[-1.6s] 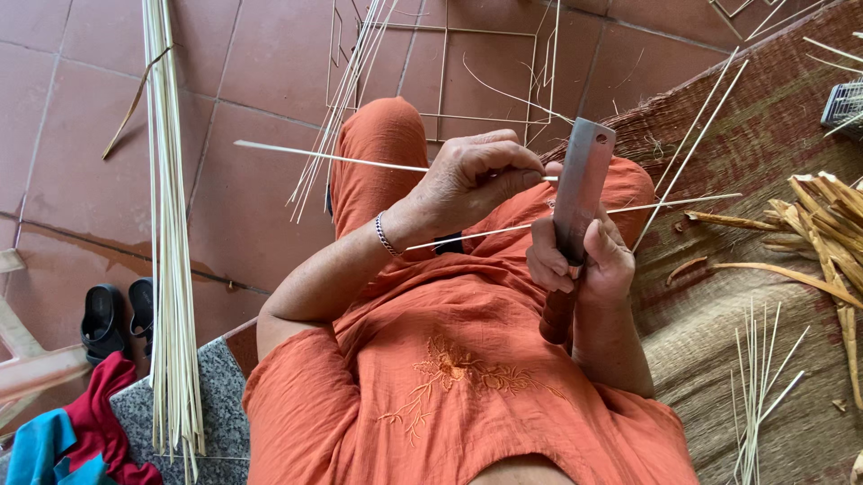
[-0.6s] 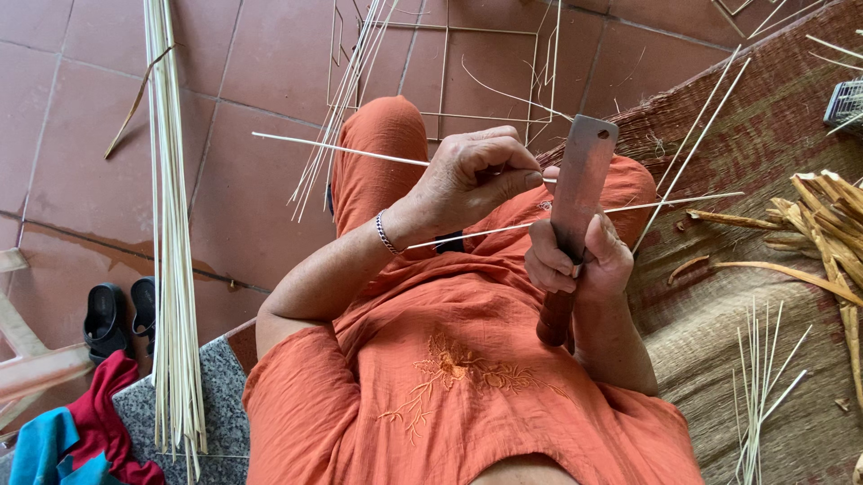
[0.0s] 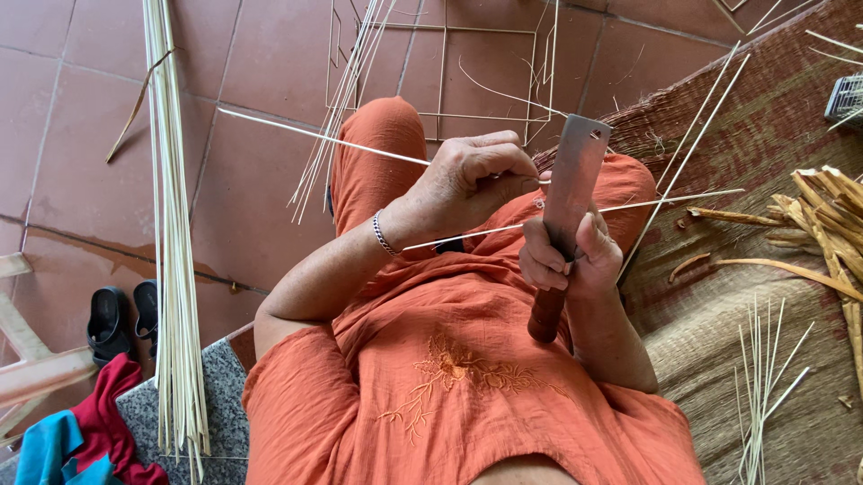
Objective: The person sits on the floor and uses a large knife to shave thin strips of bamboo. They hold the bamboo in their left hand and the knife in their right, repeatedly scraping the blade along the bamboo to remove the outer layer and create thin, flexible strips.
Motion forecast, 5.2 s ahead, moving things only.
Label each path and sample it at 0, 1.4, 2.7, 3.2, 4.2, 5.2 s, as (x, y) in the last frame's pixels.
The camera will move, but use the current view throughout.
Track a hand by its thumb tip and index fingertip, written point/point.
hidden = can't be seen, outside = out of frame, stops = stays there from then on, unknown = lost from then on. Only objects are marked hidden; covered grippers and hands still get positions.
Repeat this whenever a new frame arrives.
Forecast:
large knife with wooden handle: (565, 226) (548, 236) (551, 219) (567, 220) (562, 216) (549, 450)
thin bamboo strip: (388, 154) (380, 142) (394, 166) (404, 170) (431, 170) (429, 266)
left hand: (535, 186)/(530, 181) (525, 201)/(512, 189) (526, 189)/(523, 181) (521, 195)/(517, 187) (517, 197)/(519, 189) (485, 370)/(504, 358)
right hand: (598, 218)/(545, 175) (579, 222)/(527, 229) (583, 215)/(537, 216) (604, 208)/(529, 183) (590, 210)/(538, 210) (613, 382)/(542, 415)

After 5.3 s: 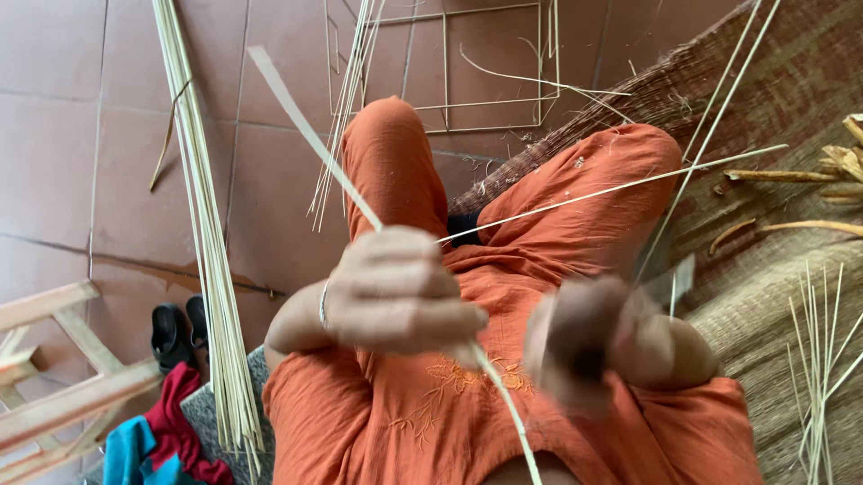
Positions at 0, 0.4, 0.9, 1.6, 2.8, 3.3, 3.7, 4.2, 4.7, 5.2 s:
large knife with wooden handle: (583, 353) (637, 177) (681, 88) (508, 165) (612, 30) (544, 55) (545, 77) (525, 288) (531, 327) (625, 171)
thin bamboo strip: (398, 249) (459, 225) (498, 132) (546, 132) outside outside (596, 13) (645, 241) (633, 298) (626, 127)
thin split bamboo strip: (512, 411) (536, 327) (512, 302) (535, 302) (545, 229) (698, 44) (738, 41) (583, 384) (521, 401) (561, 297)
left hand: (483, 355)/(483, 322) (454, 227)/(451, 216) (439, 162)/(433, 152) (464, 142)/(456, 133) (460, 42)/(450, 42) (494, 32)/(496, 29) (515, 47)/(506, 60) (447, 263)/(445, 246) (411, 281)/(402, 241) (453, 181)/(432, 168)
right hand: (627, 318)/(541, 362) (691, 144)/(606, 149) (736, 63)/(667, 68) (525, 143)/(486, 139) outside (568, 14)/(515, 22) (574, 35)/(514, 41) (558, 280)/(492, 274) (566, 318)/(479, 302) (678, 142)/(584, 135)

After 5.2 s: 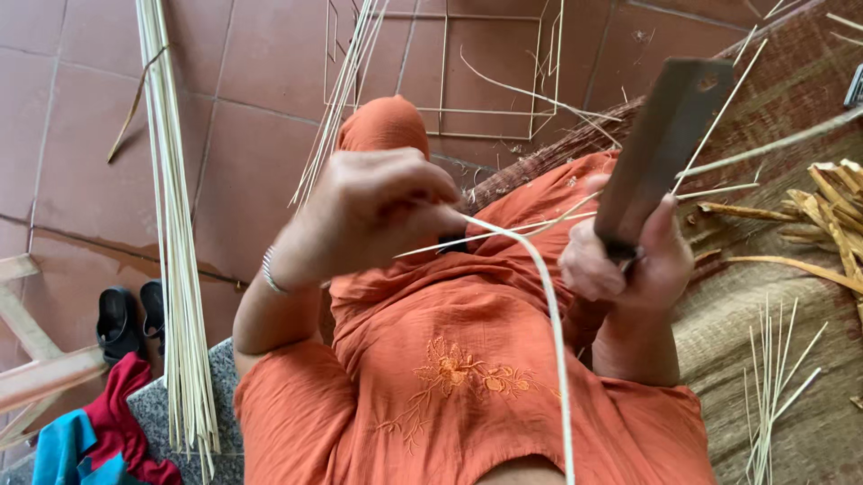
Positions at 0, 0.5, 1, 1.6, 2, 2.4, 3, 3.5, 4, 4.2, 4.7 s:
large knife with wooden handle: (624, 222) (625, 155) (596, 132) (603, 121) (519, 165) (512, 166) (542, 144) (558, 145) (606, 130) (638, 124) (585, 110)
thin bamboo strip: (634, 186) (618, 115) (632, 80) (629, 74) (598, 65) (578, 105) (555, 107) (484, 140) (403, 150) (281, 154) (262, 52)
thin split bamboo strip: (558, 344) (529, 326) (527, 333) (454, 350) stops
left hand: (462, 221)/(442, 205) (471, 182)/(456, 175) (475, 193)/(483, 178) (401, 158)/(436, 116) (471, 149)/(478, 143) (443, 162)/(447, 153) (373, 182)/(381, 161) (392, 175)/(391, 170) (304, 182)/(307, 175) (259, 168)/(262, 166) (263, 70)/(269, 64)
right hand: (676, 201)/(589, 183) (677, 126)/(610, 123) (638, 98)/(580, 95) (642, 89)/(582, 85) (528, 140)/(490, 118) (518, 153)/(501, 133) (544, 130)/(534, 118) (563, 133)/(548, 116) (619, 109)/(609, 91) (653, 98)/(649, 79) (589, 93)/(613, 44)

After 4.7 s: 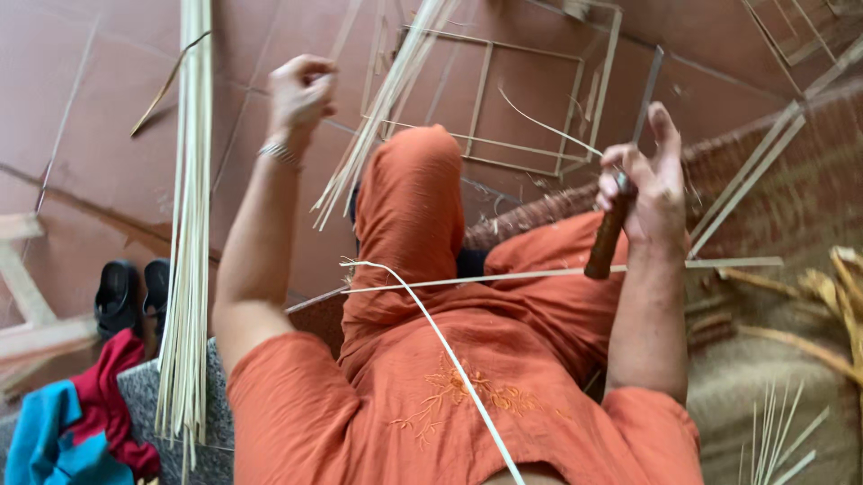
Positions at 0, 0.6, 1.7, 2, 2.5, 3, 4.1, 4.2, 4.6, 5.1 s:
large knife with wooden handle: (627, 164) (620, 155) (589, 201) (595, 210) (573, 203) (552, 215) (545, 206) (561, 199) (635, 184) (724, 177)
thin bamboo strip: (330, 61) (406, 8) hidden hidden hidden hidden hidden hidden hidden hidden
thin split bamboo strip: (456, 361) (456, 361) (652, 144) (668, 84) (674, 156) (611, 138) (573, 172) (534, 186) (498, 193) (419, 182)
left hand: (328, 77)/(334, 73) (386, 41)/(391, 31) (499, 184)/(520, 190) (511, 166)/(524, 172) (512, 184)/(518, 170) (528, 195)/(530, 185) (491, 205)/(494, 199) (484, 209)/(487, 203) (432, 213)/(436, 207) (394, 197)/(402, 194)
right hand: (635, 150)/(662, 109) (625, 133)/(624, 102) (592, 189)/(584, 155) (599, 205)/(585, 159) (577, 191)/(561, 161) (560, 204)/(548, 182) (553, 200)/(553, 190) (565, 193)/(562, 187) (642, 177)/(629, 166) (742, 156)/(729, 148)

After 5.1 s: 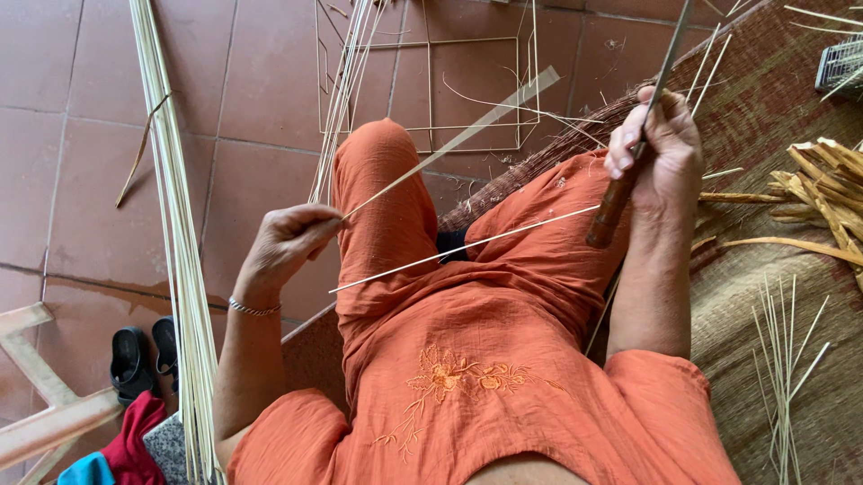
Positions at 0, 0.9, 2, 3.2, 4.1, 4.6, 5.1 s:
large knife with wooden handle: (645, 128) (590, 145) (483, 185) (518, 171) (529, 167) (596, 135) (509, 173)
thin split bamboo strip: (371, 201) (392, 197) (466, 145) (484, 152) (418, 190) (346, 203) (378, 201)
left hand: (338, 225)/(346, 221) (337, 222)/(345, 218) (404, 157)/(409, 156) (402, 201)/(405, 194) (381, 210)/(385, 209) (332, 212)/(336, 210) (344, 224)/(351, 217)
right hand: (655, 103)/(642, 99) (600, 130)/(588, 102) (491, 178)/(470, 133) (517, 162)/(498, 144) (528, 153)/(514, 139) (599, 116)/(586, 98) (505, 156)/(479, 140)

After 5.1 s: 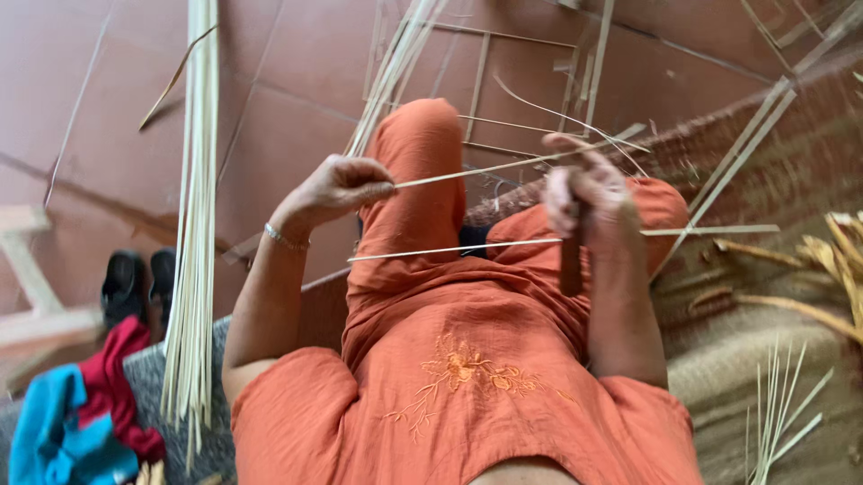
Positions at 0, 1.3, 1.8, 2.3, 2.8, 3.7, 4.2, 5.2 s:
large knife with wooden handle: (573, 182) (651, 170) (739, 211) (709, 229) (650, 213) (595, 221) (598, 216) (566, 223)
thin split bamboo strip: (431, 179) (397, 3) hidden hidden hidden hidden hidden hidden
thin bamboo strip: (556, 240) (556, 240) (609, 222) (605, 177) (485, 180) (398, 182) (415, 160) (411, 144)
left hand: (389, 195)/(396, 189) (409, 10)/(408, 9) (511, 259)/(509, 240) (471, 202)/(477, 192) (471, 189)/(477, 176) (487, 182)/(488, 178) (523, 169)/(527, 155) (532, 190)/(530, 177)
right hand: (575, 164)/(550, 142) (670, 158)/(645, 129) (771, 206)/(755, 175) (726, 219)/(728, 179) (653, 203)/(652, 161) (596, 227)/(600, 162) (624, 202)/(575, 163) (597, 220)/(542, 177)

